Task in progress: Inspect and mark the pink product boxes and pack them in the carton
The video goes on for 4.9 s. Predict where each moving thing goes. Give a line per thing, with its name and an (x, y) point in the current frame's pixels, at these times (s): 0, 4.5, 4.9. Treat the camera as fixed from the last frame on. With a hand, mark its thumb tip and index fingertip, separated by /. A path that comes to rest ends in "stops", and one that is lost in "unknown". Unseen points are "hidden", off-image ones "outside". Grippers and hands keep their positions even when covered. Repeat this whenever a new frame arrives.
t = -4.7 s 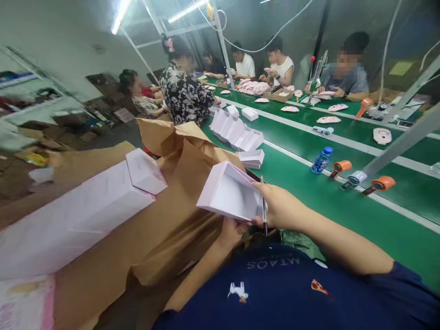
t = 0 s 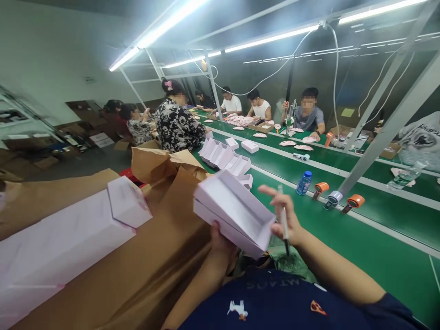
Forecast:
shallow pale pink box lid: (232, 213) (259, 169) (259, 169)
left hand: (218, 223)/(233, 211) (239, 253)/(240, 227) (235, 261)/(242, 241)

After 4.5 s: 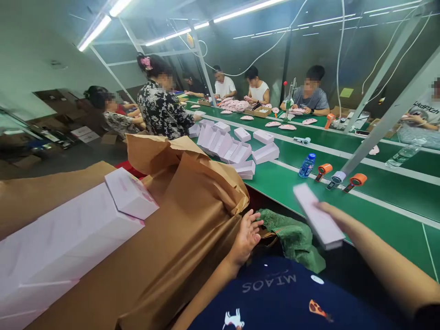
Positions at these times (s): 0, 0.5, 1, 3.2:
shallow pale pink box lid: hidden (335, 243) (289, 203) hidden
left hand: (255, 236)/(251, 212) (251, 244)/(254, 225) (256, 230)/(256, 216) (279, 214)/(285, 195)

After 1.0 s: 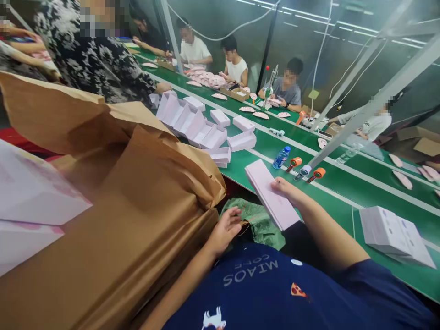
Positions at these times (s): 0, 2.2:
left hand: (238, 224)/(236, 208) (270, 209)/(271, 187)
right hand: (268, 184)/(275, 187) (322, 177)/(283, 170)

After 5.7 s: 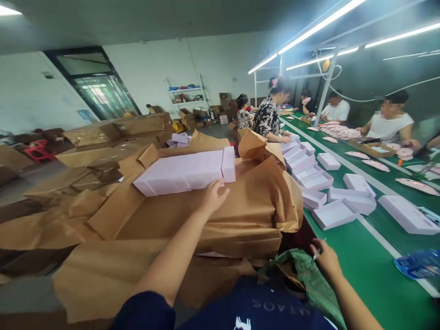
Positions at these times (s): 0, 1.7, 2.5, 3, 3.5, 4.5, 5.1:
slim marker pen: hidden (355, 284) outside outside (391, 312) (390, 329) (378, 311)
shallow pale pink box lid: (351, 194) (351, 194) (351, 194) (351, 194) (351, 194) (351, 194) (326, 200)
deep pale pink open box: (228, 164) (308, 238) outside outside stops
nested pale pink box lids: (313, 198) (313, 198) (313, 198) (315, 198) (309, 195) (311, 185) (309, 186)
left hand: (229, 189)/(228, 181) (299, 269)/(299, 257) (336, 304)/(321, 277) (312, 216)/(309, 202) (308, 203)/(306, 201) (323, 189)/(322, 184) (324, 211)/(321, 211)
right hand: (311, 242)/(311, 244) (344, 263)/(339, 253) outside outside (380, 288)/(383, 294) (381, 305)/(382, 313) (369, 292)/(368, 296)

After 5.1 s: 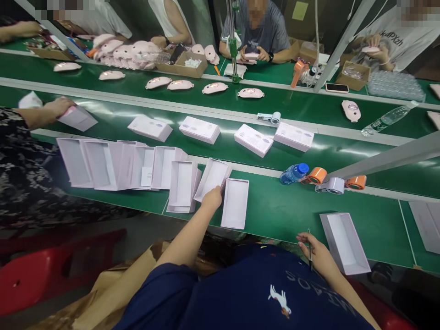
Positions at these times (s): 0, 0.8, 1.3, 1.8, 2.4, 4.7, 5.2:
slim marker pen: (310, 250) (316, 259) (320, 268) (322, 265) (325, 276) hidden hidden
shallow pale pink box lid: (212, 180) (213, 196) (213, 196) (212, 193) (209, 180) (205, 187) (205, 182)
shallow pale pink box lid: (235, 204) (235, 204) (235, 204) (236, 204) (230, 187) (228, 190) (227, 188)
left hand: (222, 192)/(220, 192) (185, 195)/(170, 200) (194, 196)/(183, 191) (225, 207)/(218, 195) (217, 188)/(216, 180) (179, 185)/(175, 182) (218, 190)/(212, 186)
right hand: (299, 242)/(297, 237) (303, 249)/(302, 243) (309, 258)/(308, 251) (311, 255)/(309, 248) (314, 264)/(313, 257) unknown

